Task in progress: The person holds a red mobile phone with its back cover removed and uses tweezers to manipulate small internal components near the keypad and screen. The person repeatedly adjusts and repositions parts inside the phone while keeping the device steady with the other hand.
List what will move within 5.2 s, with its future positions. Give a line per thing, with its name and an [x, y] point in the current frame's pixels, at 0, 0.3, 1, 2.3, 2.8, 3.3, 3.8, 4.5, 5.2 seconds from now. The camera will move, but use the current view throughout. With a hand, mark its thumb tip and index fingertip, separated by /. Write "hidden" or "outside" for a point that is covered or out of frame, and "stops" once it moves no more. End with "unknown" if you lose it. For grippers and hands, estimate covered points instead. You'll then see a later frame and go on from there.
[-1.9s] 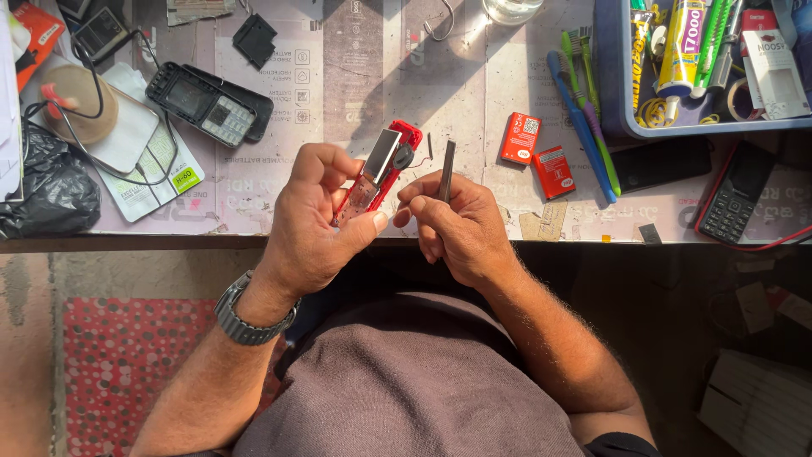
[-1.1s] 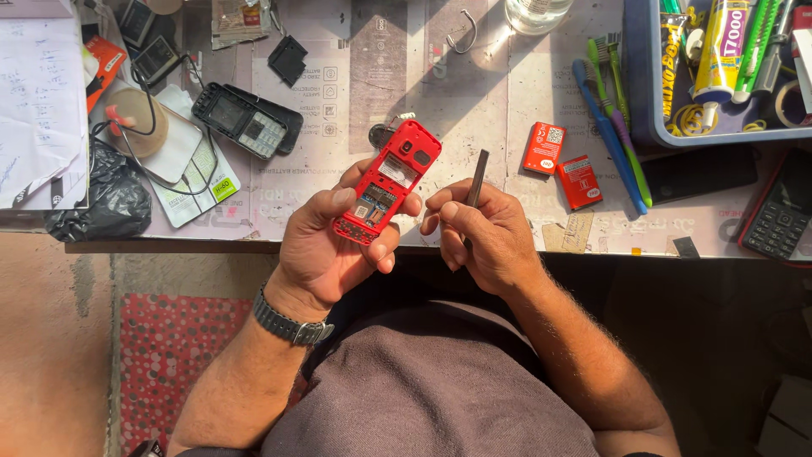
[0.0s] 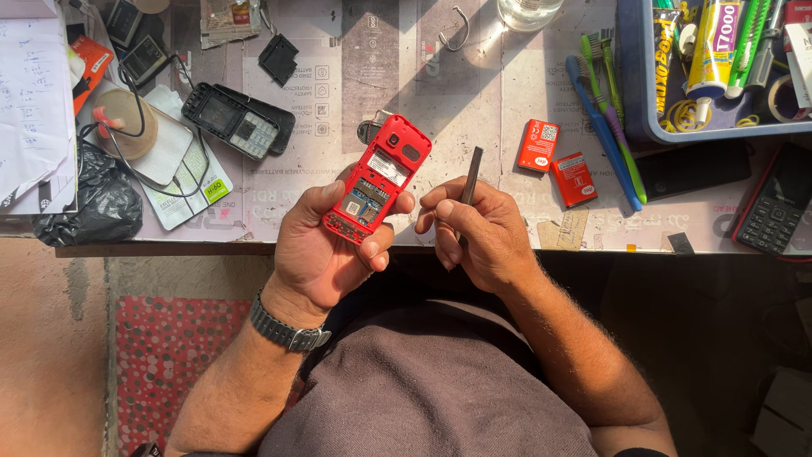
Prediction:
red mobile phone: [377, 180] [381, 184] [406, 194] [399, 210] [397, 211] [398, 210] [399, 201] [396, 194] [402, 195]
metal tweezers: [467, 196] [471, 198] [456, 200] [452, 199] [450, 198] [448, 199] [449, 196] [440, 208] [444, 209]
left hand: [331, 181]/[389, 168] [335, 184]/[392, 176] [406, 227]/[397, 178] [400, 227]/[392, 202] [400, 227]/[393, 202] [398, 226]/[397, 204] [393, 238]/[399, 192] [393, 235]/[396, 183] [399, 234]/[405, 190]
right hand: [445, 204]/[429, 201] [449, 207]/[433, 204] [425, 217]/[417, 206] [425, 213]/[421, 213] [421, 212]/[417, 211] [419, 217]/[415, 210] [414, 221]/[414, 197] [402, 233]/[407, 204] [411, 230]/[408, 206]

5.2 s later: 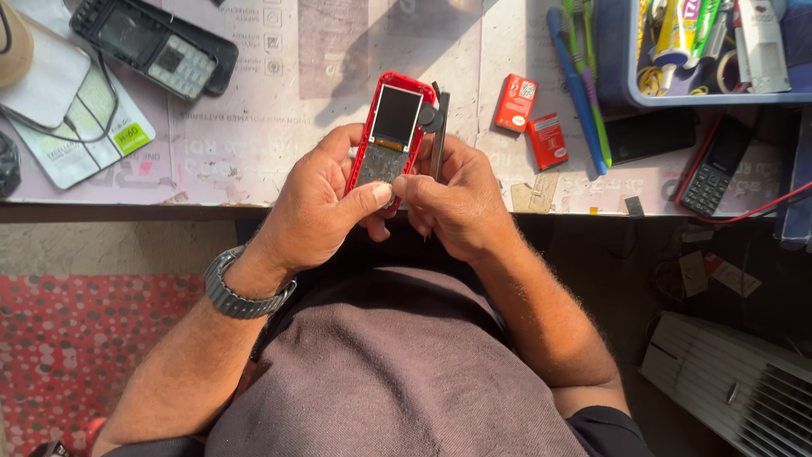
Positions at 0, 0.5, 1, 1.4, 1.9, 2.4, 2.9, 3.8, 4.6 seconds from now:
red mobile phone: [390, 142] [395, 143] [383, 141] [362, 126] stops
metal tweezers: [436, 160] [442, 157] [445, 160] [504, 188] [456, 195] [452, 187] [467, 186] [482, 153] [483, 154]
left hand: [387, 186]/[391, 137] [393, 180]/[396, 137] [374, 149]/[386, 145] [355, 139]/[358, 133] [358, 140]/[360, 132] [362, 145]/[359, 137] [361, 142]/[360, 134] stops
right hand: [401, 182]/[393, 156] [404, 179]/[402, 157] [420, 164]/[402, 163] [502, 195]/[496, 177] [432, 188]/[453, 178] [427, 182]/[450, 175] [442, 184]/[468, 172] [466, 148]/[490, 140] [471, 148]/[493, 143]

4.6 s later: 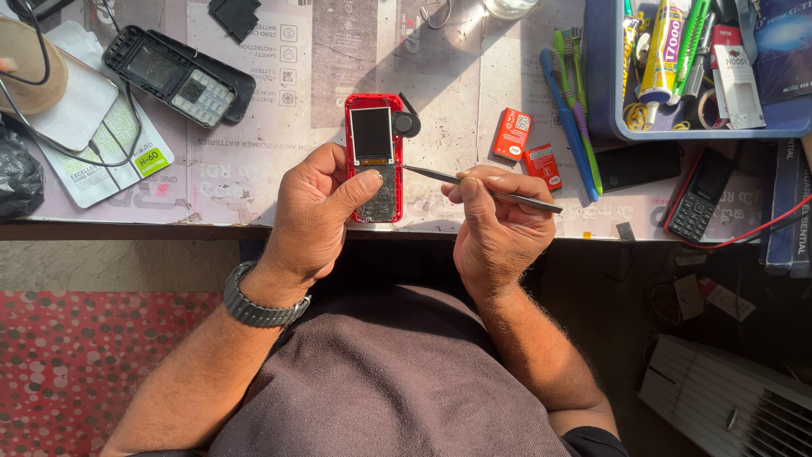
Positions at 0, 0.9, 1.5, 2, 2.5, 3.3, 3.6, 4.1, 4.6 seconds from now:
red mobile phone: [374, 157] [374, 163] [386, 179] [386, 176] [381, 171] [376, 165] [375, 162] [377, 165] [393, 169]
metal tweezers: [482, 188] [497, 209] [439, 206] [435, 203] [432, 201] [426, 197] [425, 192] [426, 191] [443, 193]
left hand: [372, 177]/[374, 167] [369, 182]/[374, 166] [379, 195]/[389, 174] [385, 209]/[387, 178] [383, 202]/[383, 171] [381, 210]/[379, 164] [379, 208]/[380, 164] [380, 208]/[381, 165] [382, 198]/[394, 179]
right hand: [471, 182]/[491, 178] [508, 192]/[495, 177] [399, 202]/[399, 190] [398, 198]/[401, 190] [398, 196]/[398, 186] [389, 203]/[391, 182] [386, 199]/[389, 181] [389, 201]/[389, 182] [412, 196]/[406, 186]

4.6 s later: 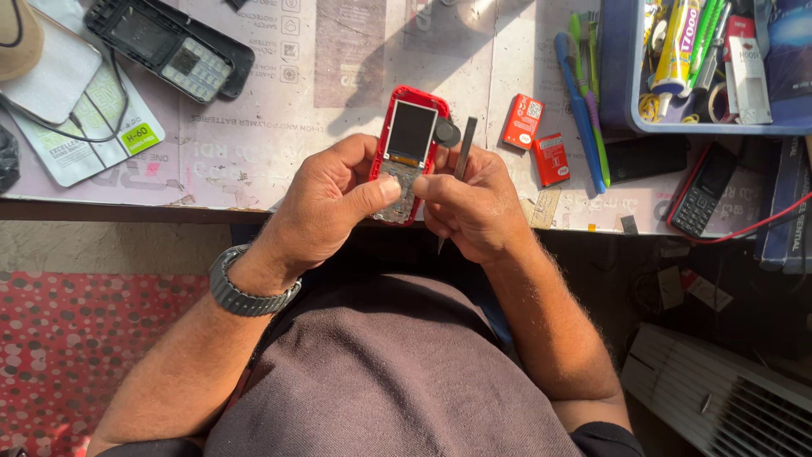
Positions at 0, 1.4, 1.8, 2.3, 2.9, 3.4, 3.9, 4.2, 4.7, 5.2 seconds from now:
red mobile phone: [406, 156] [407, 153] [406, 153] [405, 154] [406, 153] [410, 160] [408, 168] [403, 167] [397, 163] [374, 146]
metal tweezers: [457, 183] [455, 178] [451, 181] [446, 179] [454, 183] [461, 190] [459, 196] [458, 193] [460, 197] [523, 189]
left hand: [394, 187]/[406, 167] [360, 199]/[396, 168] [383, 200]/[392, 172] [365, 185]/[396, 169] [391, 192]/[397, 169] [399, 190]/[402, 174] [403, 189]/[402, 176] [402, 188]/[400, 175] [392, 180]/[397, 162] [372, 160]/[385, 135]
right hand: [424, 185]/[418, 174] [434, 182]/[421, 165] [418, 192]/[407, 163] [402, 194]/[404, 152] [418, 186]/[411, 164] [420, 191]/[418, 178] [419, 200]/[414, 187] [418, 199]/[416, 188] [422, 191]/[421, 188] [545, 194]/[515, 179]

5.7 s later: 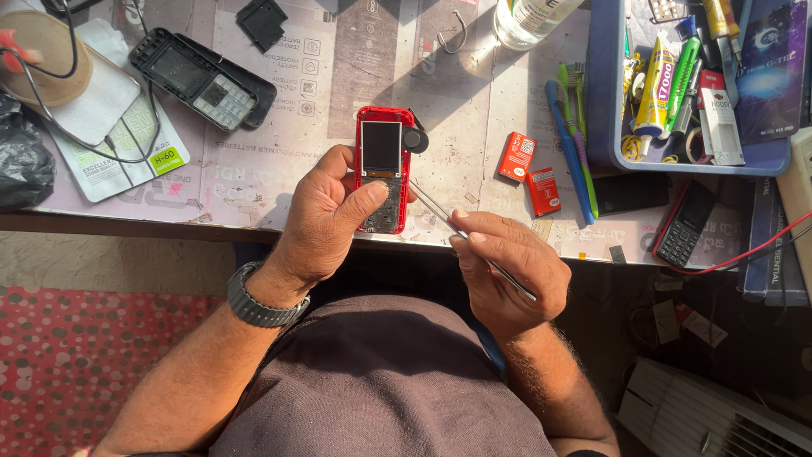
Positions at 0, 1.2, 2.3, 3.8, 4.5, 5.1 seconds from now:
metal tweezers: [472, 241] [488, 200] [453, 201] [442, 192] [449, 187] [459, 206]
right hand: [455, 239]/[475, 234] [490, 202]/[502, 194] [413, 192]/[419, 183] [418, 186]/[425, 188] [428, 185]/[422, 195] [415, 201]/[421, 186]

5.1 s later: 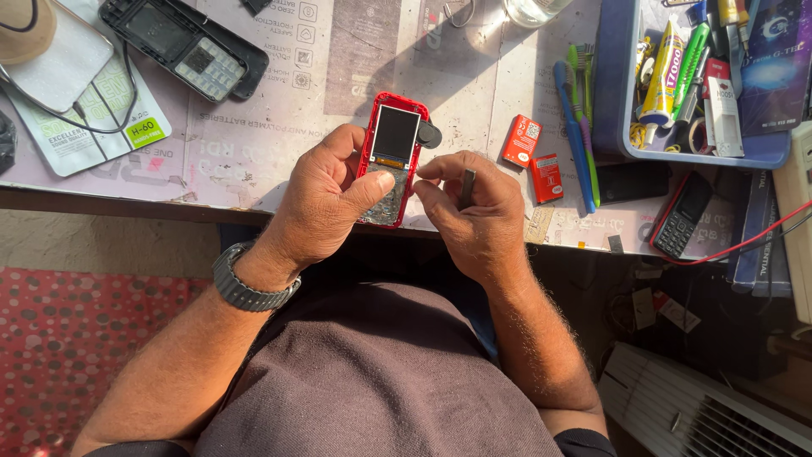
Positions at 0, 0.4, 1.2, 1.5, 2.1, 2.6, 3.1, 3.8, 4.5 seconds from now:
metal tweezers: [466, 193] [468, 188] [455, 209] [451, 211] [453, 202] [448, 208] [446, 209] [446, 207] [494, 217]
right hand: [418, 186]/[426, 171] [424, 179]/[432, 169] [427, 179]/[423, 184] [431, 174]/[424, 183] [425, 173]/[420, 184] [427, 174]/[418, 180] [430, 172]/[413, 177] [428, 179]/[422, 185] [553, 192]/[493, 194]

